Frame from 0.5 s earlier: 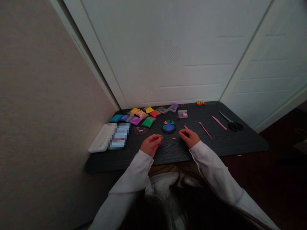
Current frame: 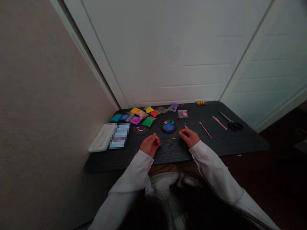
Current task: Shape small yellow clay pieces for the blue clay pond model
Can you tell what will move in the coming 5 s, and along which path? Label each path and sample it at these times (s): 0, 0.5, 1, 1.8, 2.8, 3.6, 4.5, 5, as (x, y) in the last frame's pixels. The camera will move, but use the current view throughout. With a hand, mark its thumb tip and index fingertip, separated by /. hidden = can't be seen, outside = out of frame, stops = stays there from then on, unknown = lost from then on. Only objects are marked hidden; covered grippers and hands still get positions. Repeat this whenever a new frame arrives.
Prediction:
left hand: (155, 133)/(158, 131) (155, 134)/(158, 132) (154, 133)/(157, 131) (155, 131)/(160, 129) (148, 133)/(160, 126) stops
right hand: (179, 134)/(179, 131) (180, 134)/(179, 132) (180, 134)/(179, 131) (181, 132)/(180, 130) (166, 160)/(160, 145) (159, 167)/(156, 151) stops

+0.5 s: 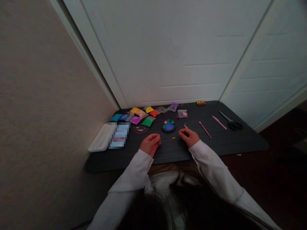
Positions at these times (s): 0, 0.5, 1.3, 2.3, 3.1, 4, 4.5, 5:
left hand: (155, 134)/(158, 132) (154, 133)/(157, 131) (154, 131)/(160, 129) (148, 133)/(159, 126) (146, 132)/(159, 126) stops
right hand: (179, 134)/(179, 131) (179, 133)/(178, 131) (181, 132)/(180, 129) (166, 159)/(159, 144) (159, 166)/(156, 151) (159, 166)/(154, 152) (159, 166)/(155, 150) (158, 169)/(153, 155)

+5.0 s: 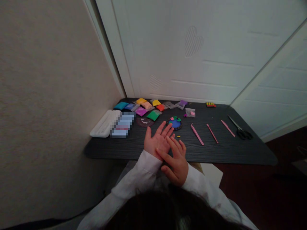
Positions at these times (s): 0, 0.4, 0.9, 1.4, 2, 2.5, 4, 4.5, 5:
tiny yellow clay ball: (159, 149) (158, 150) (157, 150) (158, 142) (167, 137) (173, 134) stops
elongated yellow clay piece: (178, 137) (178, 137) (178, 137) (178, 137) (178, 137) (178, 137) (179, 137) (185, 135) (192, 159)
left hand: (151, 127)/(166, 122) (151, 127)/(166, 123) (152, 129)/(168, 125) (152, 130)/(163, 129) (163, 130)/(166, 129) (169, 130)/(171, 128) (166, 126)/(168, 124) (176, 134)/(178, 131) (182, 160)/(189, 156)
right hand: (161, 167)/(157, 151) (159, 169)/(155, 153) (161, 164)/(158, 148) (176, 151)/(173, 140) (183, 144)/(181, 138) (179, 137)/(180, 133) (179, 138)/(179, 135) (187, 142)/(185, 138) (194, 172)/(194, 159)

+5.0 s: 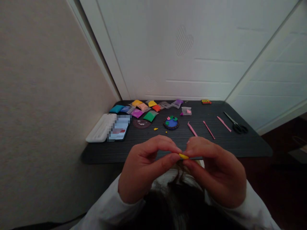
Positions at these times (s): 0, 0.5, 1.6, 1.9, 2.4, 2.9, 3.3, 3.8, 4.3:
elongated yellow clay piece: (184, 157) (182, 159) (182, 167) (182, 167) (181, 168) (181, 172) (179, 175) (178, 181) (177, 182)
left hand: (176, 158)/(182, 154) (176, 161)/(181, 156) (177, 169)/(184, 164) (178, 170)/(184, 167) (175, 170)/(182, 167) (174, 174)/(180, 172) (172, 177)/(179, 173) (171, 182)/(179, 180) (171, 182)/(176, 177)
right hand: (189, 169)/(187, 156) (188, 168)/(184, 159) (188, 175)/(184, 165) (188, 177)/(184, 167) (187, 176)/(183, 166) (186, 181)/(181, 169) (187, 183)/(181, 174) (186, 188)/(181, 182) (184, 189)/(179, 183)

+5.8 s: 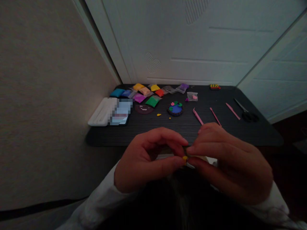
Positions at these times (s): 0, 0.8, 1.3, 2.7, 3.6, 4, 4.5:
elongated yellow clay piece: (185, 158) (187, 152) (188, 151) (188, 153) (188, 150) (186, 146) (176, 137)
left hand: (183, 163)/(188, 145) (183, 160)/(188, 143) (183, 158)/(188, 143) (183, 158)/(189, 143) (185, 155)/(189, 143) (183, 153)/(185, 139) (177, 138)/(175, 132)
right hand: (194, 164)/(188, 155) (195, 157)/(189, 153) (194, 156)/(191, 151) (193, 157)/(190, 154) (195, 155)/(194, 152) (202, 157)/(199, 152) (198, 116)/(200, 113)

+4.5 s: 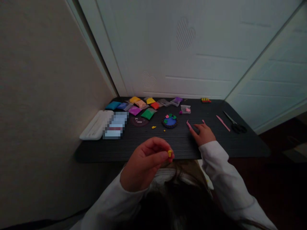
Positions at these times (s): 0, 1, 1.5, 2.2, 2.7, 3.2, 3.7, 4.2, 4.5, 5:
elongated yellow clay piece: (170, 153) (176, 157) (178, 161) (179, 162) (179, 165) (159, 147) (152, 139) (152, 141) stops
pink curved tweezers: (192, 130) (198, 159) (191, 161) (183, 164) (180, 165) (201, 134) (195, 131) (198, 135) (196, 133) (194, 136)
left hand: (170, 154)/(168, 148) (175, 162)/(172, 151) (177, 164)/(175, 154) (177, 167)/(176, 155) (178, 167)/(178, 159) (158, 149)/(157, 143) (150, 141)/(148, 135) (151, 143)/(149, 137) (152, 143)/(150, 137) (153, 143)/(151, 138)
right hand: (192, 128)/(193, 125) (193, 157)/(197, 166) (196, 160)/(194, 170) (188, 162)/(185, 172) (187, 164)/(185, 172) (199, 133)/(201, 132) (187, 131)/(188, 127) (167, 131)/(169, 127) (194, 132)/(196, 129) (196, 131)/(190, 128)

